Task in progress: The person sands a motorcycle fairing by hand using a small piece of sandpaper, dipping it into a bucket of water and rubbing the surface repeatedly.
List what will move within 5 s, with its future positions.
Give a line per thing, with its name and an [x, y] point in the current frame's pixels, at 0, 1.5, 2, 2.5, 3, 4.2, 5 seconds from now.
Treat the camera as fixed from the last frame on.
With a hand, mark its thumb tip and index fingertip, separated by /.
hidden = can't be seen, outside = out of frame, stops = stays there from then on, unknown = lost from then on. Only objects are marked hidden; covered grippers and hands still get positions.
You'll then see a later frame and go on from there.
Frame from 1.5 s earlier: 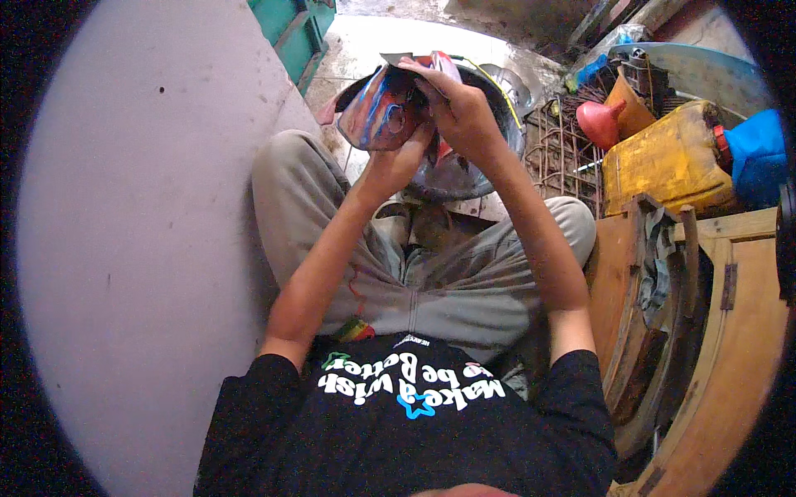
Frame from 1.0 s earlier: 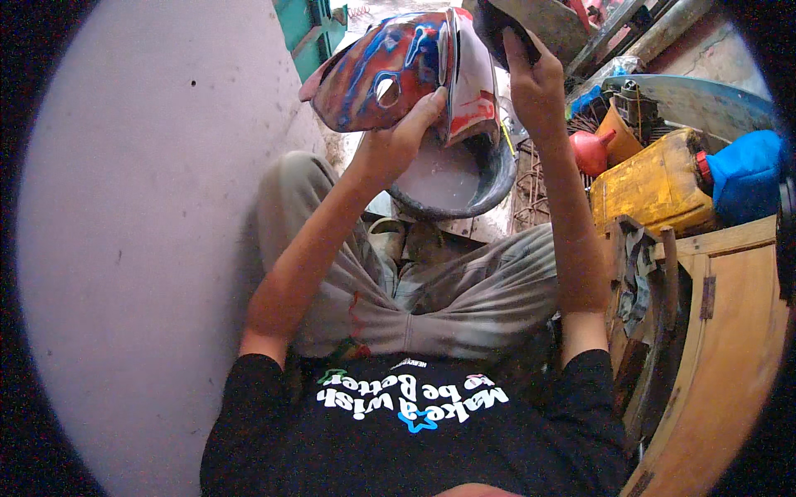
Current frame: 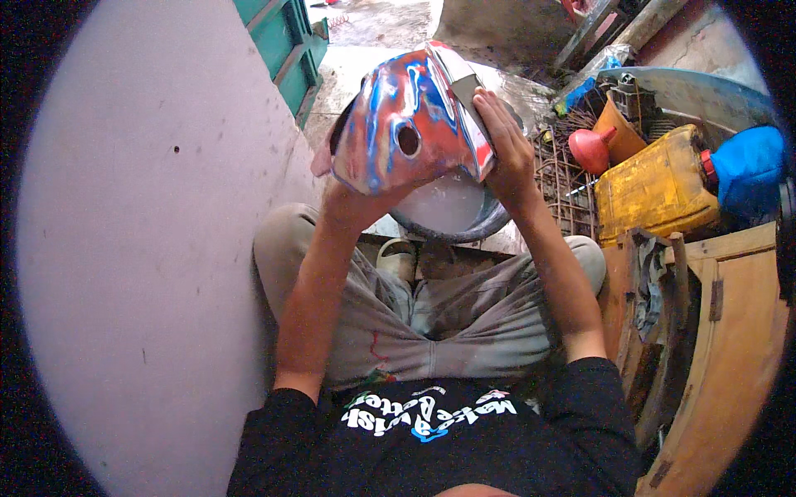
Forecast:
red, blue and white motorcycle fairing: [417, 118] [388, 148] [403, 146] [405, 150] [440, 111] [437, 139] [431, 160]
small gray piece of sandpaper: [469, 99] [437, 140] [447, 135] [429, 73] [402, 98] [410, 136] [364, 189]
left hand: [419, 157]/[437, 120] [325, 104]/[384, 102] [327, 99]/[386, 96] [349, 97]/[398, 94] [385, 65]/[428, 66] [374, 95]/[418, 92] [381, 132]/[409, 128]
right hand: [476, 132]/[479, 96] [459, 201]/[439, 138] [468, 179]/[456, 156] [442, 102]/[444, 82] [418, 130]/[400, 90] [431, 151]/[416, 113] [395, 202]/[365, 168]

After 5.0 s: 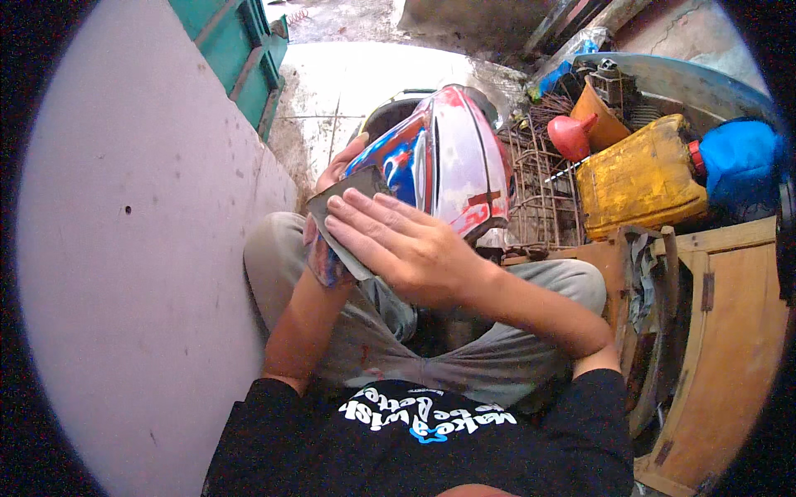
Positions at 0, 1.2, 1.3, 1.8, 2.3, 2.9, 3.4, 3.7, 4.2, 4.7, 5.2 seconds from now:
red, blue and white motorcycle fairing: [417, 174] [407, 185] [405, 191] [402, 192] [397, 180] [393, 187] [398, 178] [399, 180] [412, 181] [408, 183] [405, 194]
small gray piece of sandpaper: [348, 217] [379, 183] [420, 135] [421, 145] [386, 216] [368, 175] [342, 199] [348, 203] [351, 219] [372, 190] [416, 143]
left hand: [359, 146]/[390, 141] [359, 142]/[391, 144] [356, 146]/[386, 147] [349, 144]/[388, 138] [348, 156]/[385, 133] [346, 142]/[379, 139] [346, 137]/[378, 135] [355, 141]/[386, 143] [360, 139]/[398, 142] [350, 145]/[387, 144] [355, 149]/[393, 148]
right hand: [383, 227]/[348, 194] [408, 197]/[383, 164] [413, 183]/[391, 148] [433, 172]/[406, 137] [426, 220]/[396, 190] [412, 177]/[382, 145] [385, 205]/[359, 175] [394, 195]/[370, 162] [397, 226]/[372, 190] [401, 220]/[375, 185] [412, 193]/[397, 153]

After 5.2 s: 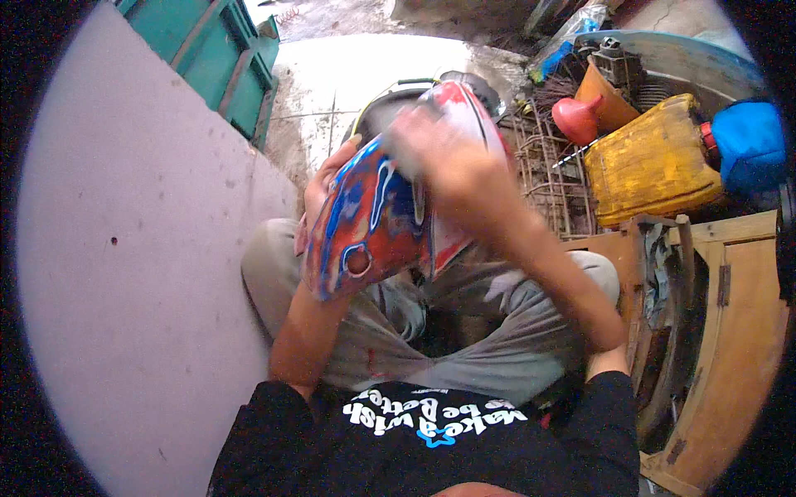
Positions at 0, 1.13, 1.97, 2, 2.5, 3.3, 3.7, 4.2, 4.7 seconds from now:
red, blue and white motorcycle fairing: [400, 193] [402, 191] [406, 189] [407, 191] [404, 192] [404, 193] [400, 196] [395, 189] [398, 173]
small gray piece of sandpaper: [408, 137] [381, 163] [410, 129] [384, 156] [417, 118] [407, 138] [403, 150] [401, 137] [426, 115]
left hand: [343, 148]/[384, 143] [349, 147]/[383, 149] [344, 145]/[379, 140] [342, 147]/[376, 141] [347, 150]/[373, 140] [347, 141]/[385, 133] [339, 145]/[377, 142] [334, 147]/[371, 152] [331, 163]/[389, 134]
right hand: [407, 192]/[387, 150] [400, 209]/[371, 175] [412, 186]/[401, 146] [397, 209]/[382, 169] [408, 203]/[388, 166] [409, 206]/[390, 176] [416, 197]/[389, 170] [428, 187]/[404, 161] [444, 149]/[442, 110]

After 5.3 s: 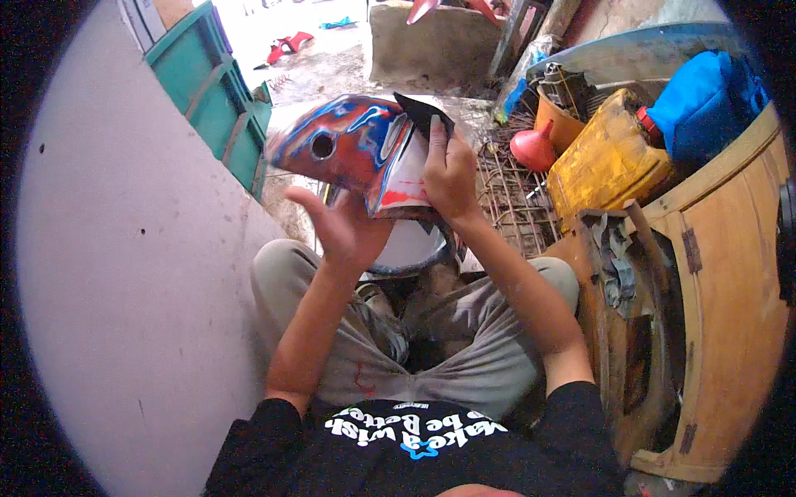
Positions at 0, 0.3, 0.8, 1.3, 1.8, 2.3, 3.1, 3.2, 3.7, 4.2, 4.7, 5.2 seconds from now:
red, blue and white motorcycle fairing: [376, 152] [387, 125] [348, 121] [307, 162] [303, 181] [309, 184] [304, 185] [304, 178] [300, 174] [303, 178] [306, 166] [290, 179]
small gray piece of sandpaper: [423, 114] [433, 96] [336, 136] [331, 165] [359, 128] [356, 127] [359, 142] [306, 209] [309, 193] [306, 183] [304, 174] [301, 166]
left hand: [314, 181]/[365, 148] [394, 147]/[410, 132] [301, 128]/[352, 121] [279, 190]/[317, 175] [268, 212]/[316, 202] [263, 220]/[314, 204] [261, 222]/[312, 208] [253, 224]/[308, 202] [258, 209]/[296, 195] [251, 193]/[259, 189] [282, 187]/[305, 190] [277, 195]/[299, 178]
right hand: [436, 120]/[423, 124] [438, 114]/[431, 94] [373, 145]/[356, 110] [345, 197]/[327, 159] [360, 180]/[347, 146] [363, 178]/[348, 147] [361, 187]/[345, 152] [350, 211]/[327, 179] [344, 184]/[331, 159] [402, 197]/[407, 196] [402, 176]/[404, 178] [338, 184]/[306, 155]

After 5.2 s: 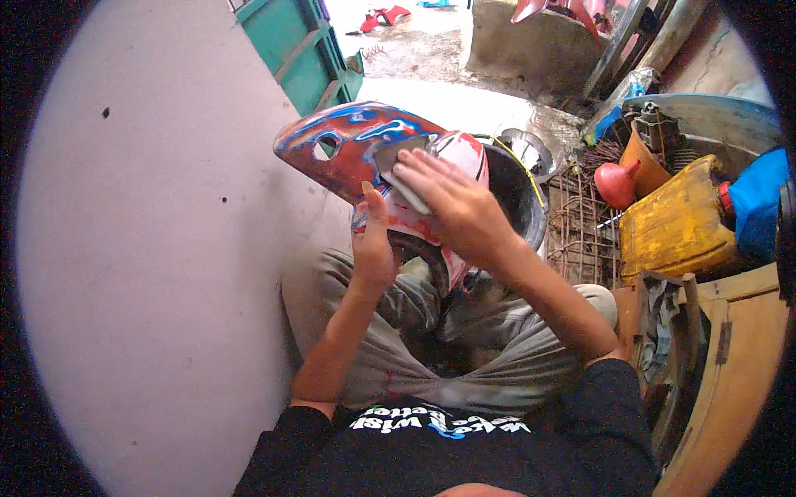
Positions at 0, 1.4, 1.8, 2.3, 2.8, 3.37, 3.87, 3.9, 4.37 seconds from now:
small gray piece of sandpaper: [403, 168] [435, 166] [407, 189] [431, 172] [446, 150] [431, 156] [462, 136] [446, 146] [458, 139]
left hand: [373, 191]/[396, 175] [373, 210]/[399, 200] [367, 209]/[394, 198] [359, 210]/[386, 198] [379, 218]/[359, 193] [395, 226]/[378, 193] [355, 208]/[359, 187] [356, 210]/[359, 189] [399, 235]/[357, 194]
right hand: [435, 193]/[411, 160] [448, 195]/[435, 160] [445, 199]/[428, 167] [442, 200]/[428, 166] [458, 185]/[440, 156] [457, 181]/[444, 151] [465, 178]/[458, 145] [455, 185]/[445, 154] [461, 184]/[446, 153]

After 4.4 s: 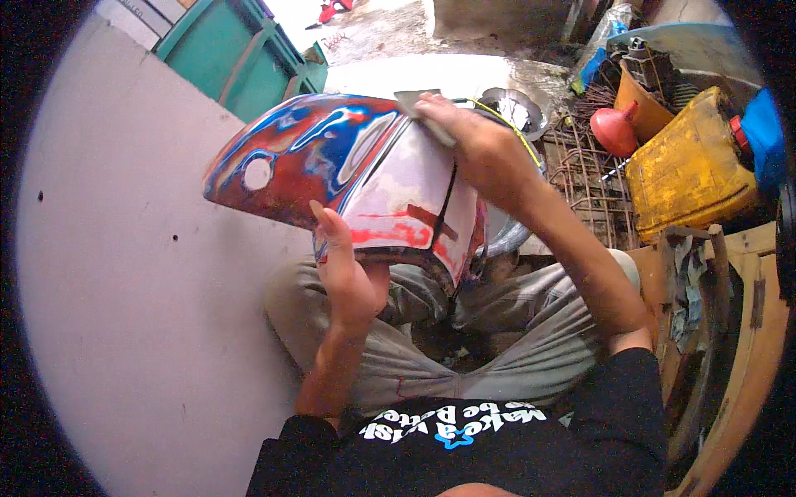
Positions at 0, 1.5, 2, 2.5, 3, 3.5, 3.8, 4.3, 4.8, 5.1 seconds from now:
red, blue and white motorcycle fairing: [358, 174] [352, 177] [357, 172] [354, 170] [348, 173] [336, 174] [339, 172] [344, 174] [353, 175] [349, 183]
small gray piece of sandpaper: [420, 109] [416, 137] [419, 115] [391, 155] [369, 200] [359, 216] [358, 211] [376, 194] [419, 117] [415, 128]
left hand: [370, 235]/[316, 197] [325, 221]/[366, 192] [307, 224]/[368, 198] [312, 228]/[372, 191] [297, 234]/[362, 189] [300, 228]/[370, 185] [302, 231]/[368, 193] [311, 235]/[377, 196] [316, 232]/[374, 211] [365, 221]/[383, 218]
right hand: [434, 160]/[409, 129] [430, 174]/[402, 137] [434, 167]/[405, 135] [416, 202]/[385, 171] [414, 215]/[376, 183] [406, 223]/[372, 193] [405, 228]/[366, 195] [414, 193]/[379, 168] [435, 165]/[411, 127] [431, 165]/[400, 135]

